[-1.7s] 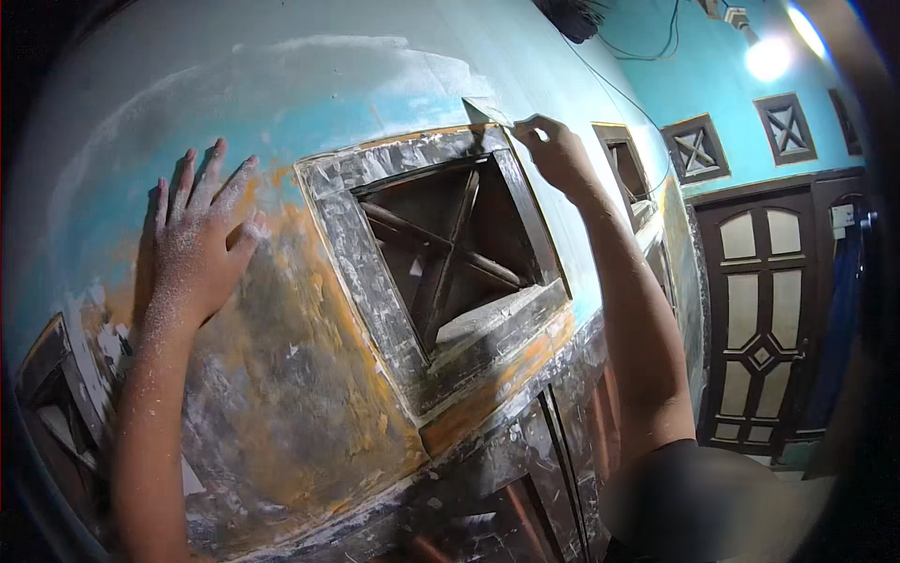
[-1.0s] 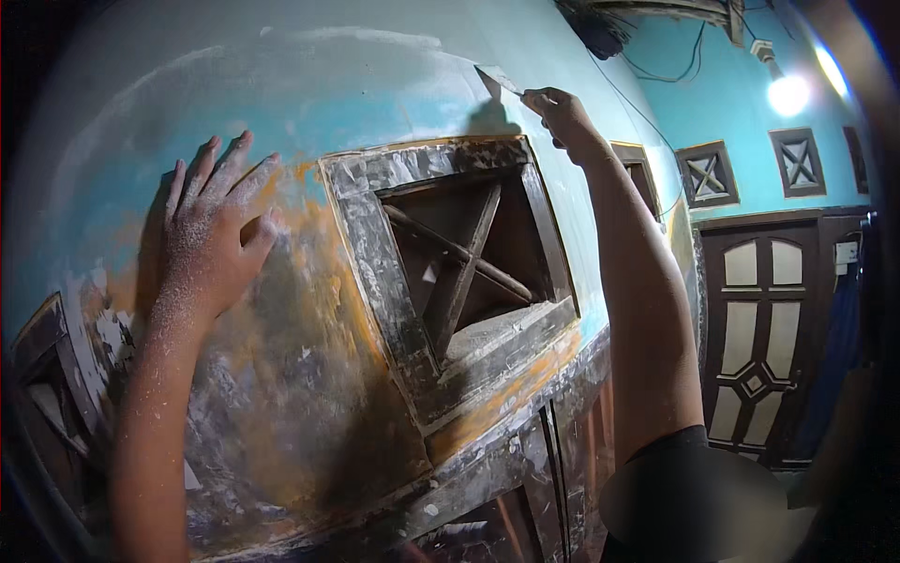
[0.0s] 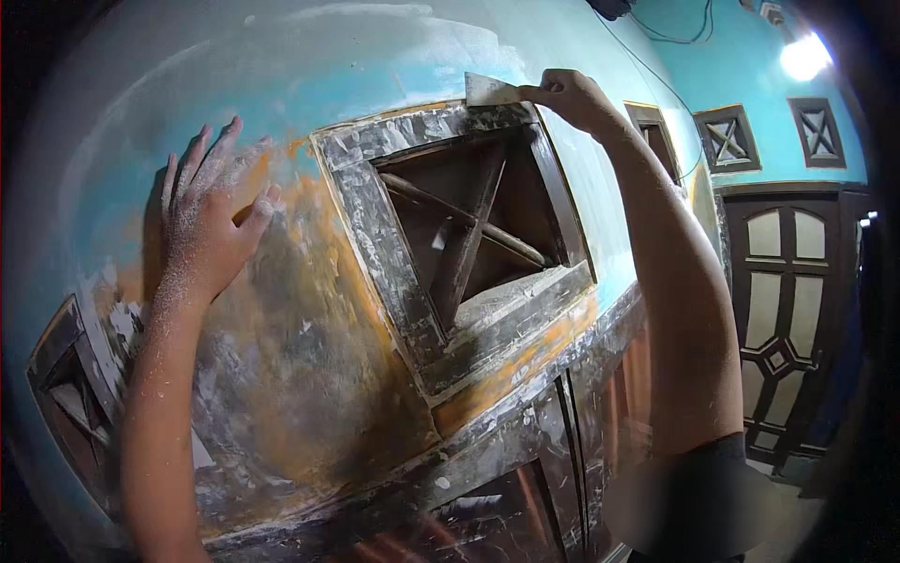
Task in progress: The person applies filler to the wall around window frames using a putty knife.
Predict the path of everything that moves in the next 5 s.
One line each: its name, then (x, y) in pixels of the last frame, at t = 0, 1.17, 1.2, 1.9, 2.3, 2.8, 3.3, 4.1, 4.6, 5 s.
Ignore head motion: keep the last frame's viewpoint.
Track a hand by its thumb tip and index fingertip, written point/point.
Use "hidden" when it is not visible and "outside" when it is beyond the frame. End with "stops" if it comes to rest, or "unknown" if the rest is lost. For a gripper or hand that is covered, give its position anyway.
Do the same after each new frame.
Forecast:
putty knife with yellow handle: (515, 93) (546, 114) (545, 119) (567, 118) (548, 112) (533, 64) (515, 77) (406, 245) (388, 424) (361, 491)
left hand: (259, 188)/(257, 140) (252, 196)/(262, 134) (253, 195)/(261, 133) (285, 182)/(300, 120) (310, 181)/(314, 121) (310, 184)/(320, 119) (313, 177)/(320, 117) (199, 379)/(176, 319) (258, 485)/(218, 440) (304, 519)/(254, 475)
right hand: (514, 96)/(541, 97) (555, 124)/(569, 121) (559, 129)/(568, 123) (578, 121)/(575, 124) (562, 111)/(560, 109) (545, 74)/(545, 72) (523, 84)/(521, 82) (440, 285)/(420, 254) (433, 464)/(401, 429) (374, 534)/(370, 489)

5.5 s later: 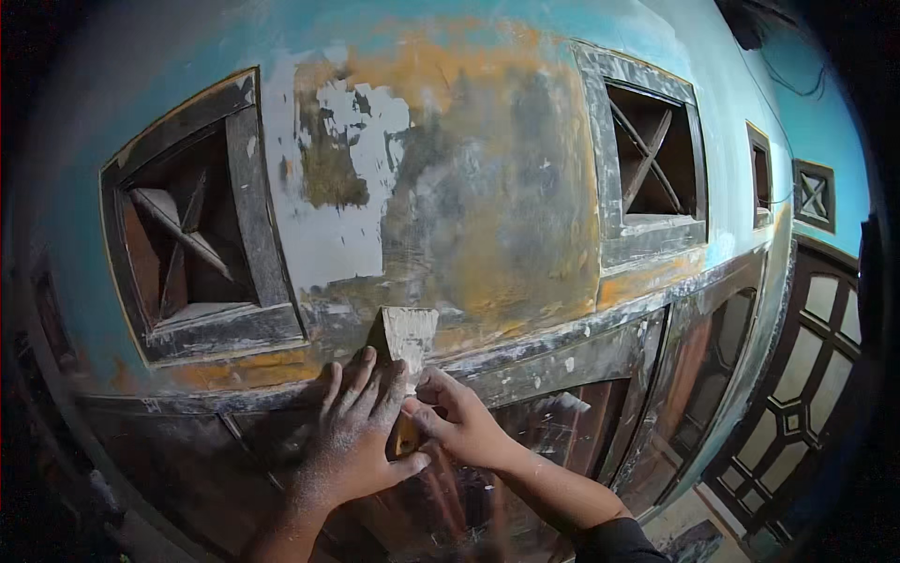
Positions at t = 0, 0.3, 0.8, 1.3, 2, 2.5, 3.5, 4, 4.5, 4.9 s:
putty knife with yellow handle: (409, 376) (393, 387) (341, 403) (336, 364) (337, 358) (335, 345) (357, 321) (335, 335) (333, 315) (323, 297)
left hand: (424, 449)/(396, 362) (393, 457)/(379, 378) (350, 447)/(328, 399) (356, 427)/(329, 368) (349, 414)/(326, 351) (355, 409)/(328, 342) (361, 383)/(345, 313) (354, 389)/(328, 332) (352, 368)/(323, 306) (324, 346)/(305, 279)
right hand: (403, 402)/(401, 383) (389, 413)/(382, 395) (528, 196)/(537, 144) (537, 181)/(540, 138) (542, 195)/(539, 147) (538, 218)/(538, 169) (535, 253)/(533, 199) stops

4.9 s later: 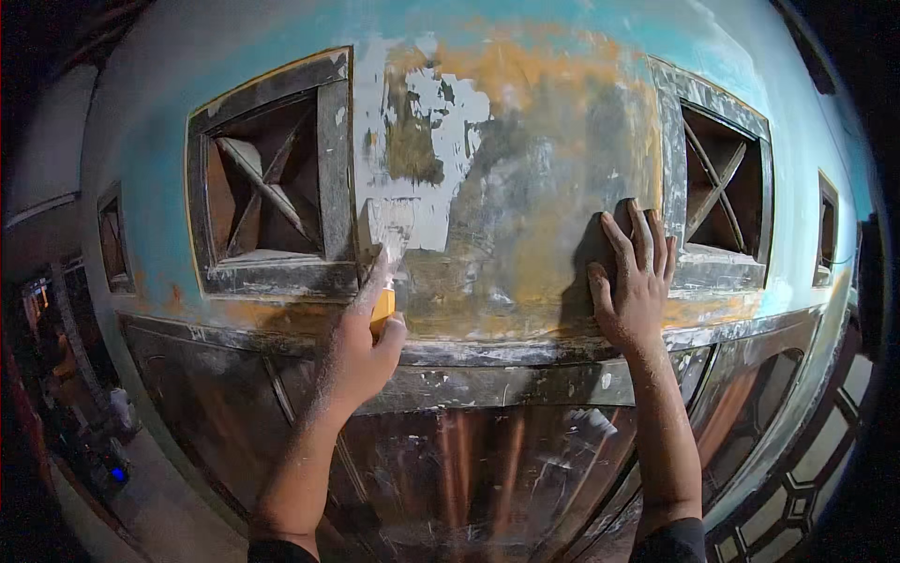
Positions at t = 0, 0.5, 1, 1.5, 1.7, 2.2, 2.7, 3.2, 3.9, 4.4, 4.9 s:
putty knife with yellow handle: (387, 265) (373, 246) (362, 255) (366, 250) (366, 228) (364, 230) (364, 195) (371, 201) (346, 134) (372, 105) (365, 72)
left hand: (378, 310)/(373, 245) (375, 299)/(365, 230) (363, 313)/(358, 250) (367, 310)/(363, 242) (360, 285)/(363, 214) (357, 278)/(358, 214) (368, 248)/(365, 188) (369, 244)/(367, 186) (340, 176)/(343, 123) (379, 129)/(361, 98) (369, 105)/(359, 81)

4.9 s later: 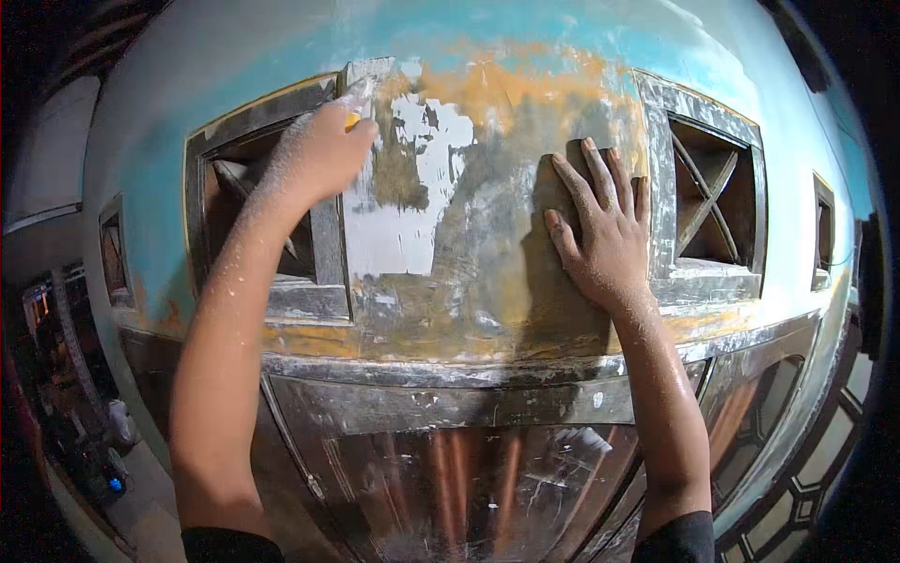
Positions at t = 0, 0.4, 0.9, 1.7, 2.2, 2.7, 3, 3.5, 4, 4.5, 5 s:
putty knife with yellow handle: (360, 97) (388, 117) (394, 101) (413, 271) (417, 338) (411, 338) (403, 331) (382, 335) (374, 332) (376, 328) (385, 330)
left hand: (363, 130)/(354, 105) (389, 151)/(374, 117) (402, 132)/(384, 107) (414, 320)/(407, 253) (428, 384)/(414, 328) (417, 383)/(406, 324) (401, 376)/(395, 316) (378, 377)/(376, 319) (371, 374)/(368, 315) (374, 373)/(371, 321) (383, 368)/(379, 309)
right hand: (557, 214)/(562, 156) (566, 222)/(571, 163) (562, 224)/(566, 166) (552, 241)/(557, 182) (559, 252)/(559, 193) (554, 291)/(557, 230) (553, 309)/(557, 248) (562, 312)/(570, 258) (561, 320)/(572, 267) (558, 326)/(570, 271) (555, 336)/(565, 279)

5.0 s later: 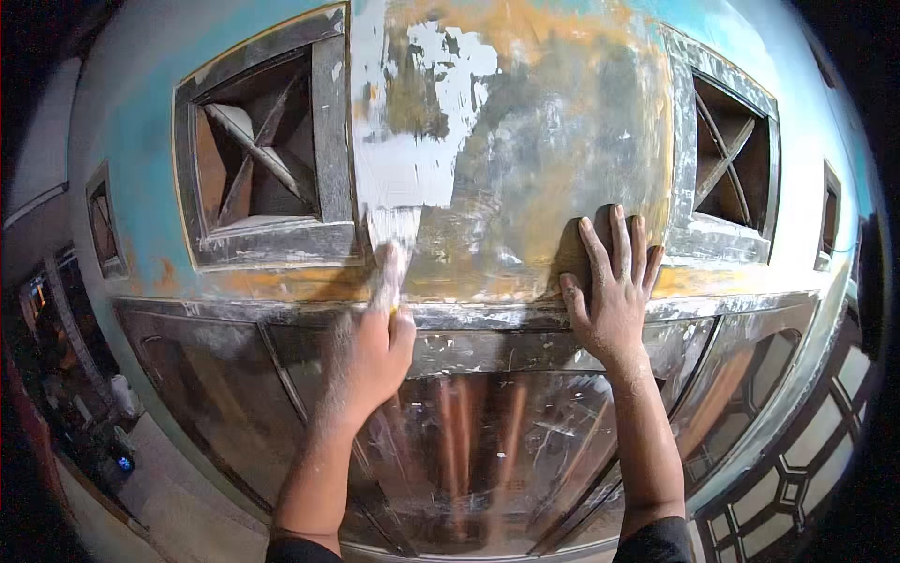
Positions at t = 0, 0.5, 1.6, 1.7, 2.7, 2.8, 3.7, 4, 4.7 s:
putty knife with yellow handle: (392, 270) (389, 255) (405, 227) (412, 241) (411, 276) (405, 280) (374, 271) (379, 261) (370, 253)
left hand: (392, 312)/(386, 248) (389, 298)/(386, 235) (405, 287)/(396, 244) (412, 289)/(406, 239) (412, 324)/(402, 259) (405, 326)/(396, 261) (371, 311)/(367, 248) (375, 307)/(371, 247) (364, 308)/(363, 236)
right hand: (570, 278)/(583, 219) (595, 232)/(604, 178) (603, 236)/(615, 183) (606, 236)/(617, 183) (601, 249)/(615, 191) (601, 250)/(614, 193) (607, 252)/(622, 197) (614, 249)/(626, 199) (607, 199)/(619, 146)

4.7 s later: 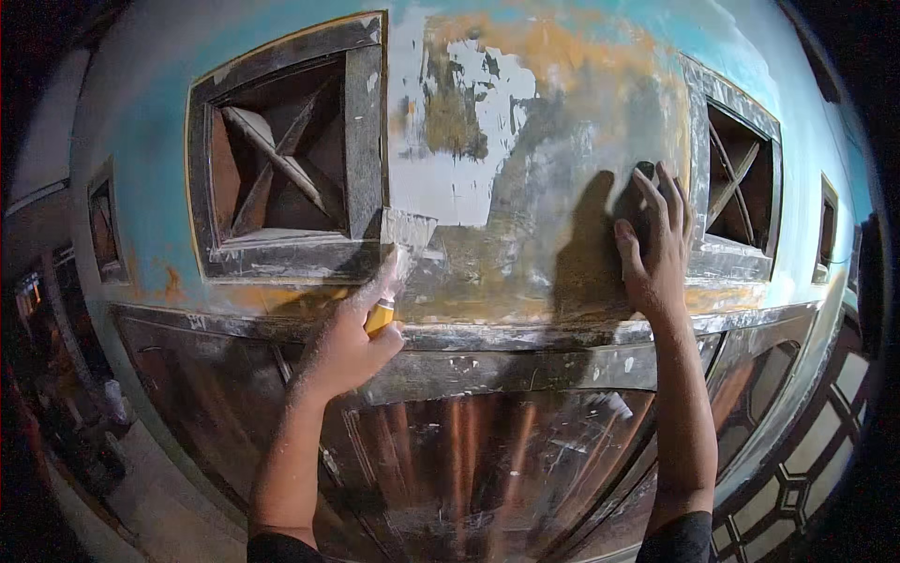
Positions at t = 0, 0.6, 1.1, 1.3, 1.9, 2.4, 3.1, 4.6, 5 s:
putty knife with yellow handle: (394, 272) (401, 220) (413, 269) (406, 279) (413, 287) (360, 377) (396, 369) (524, 295) (564, 273)
left hand: (387, 328)/(387, 255) (391, 281)/(399, 201) (402, 326)/(406, 254) (397, 324)/(399, 251) (408, 333)/(403, 263) (363, 405)/(348, 365) (396, 396)/(386, 354) (378, 283)/(384, 230) (367, 275)/(377, 222)
right hand: (625, 222)/(638, 173) (621, 209)/(633, 159) (621, 209)/(632, 163) (621, 213)/(633, 165) (630, 220)/(641, 173) (647, 236)/(661, 194) (612, 284)/(639, 241) (528, 339)/(539, 302) (585, 311)/(586, 274)

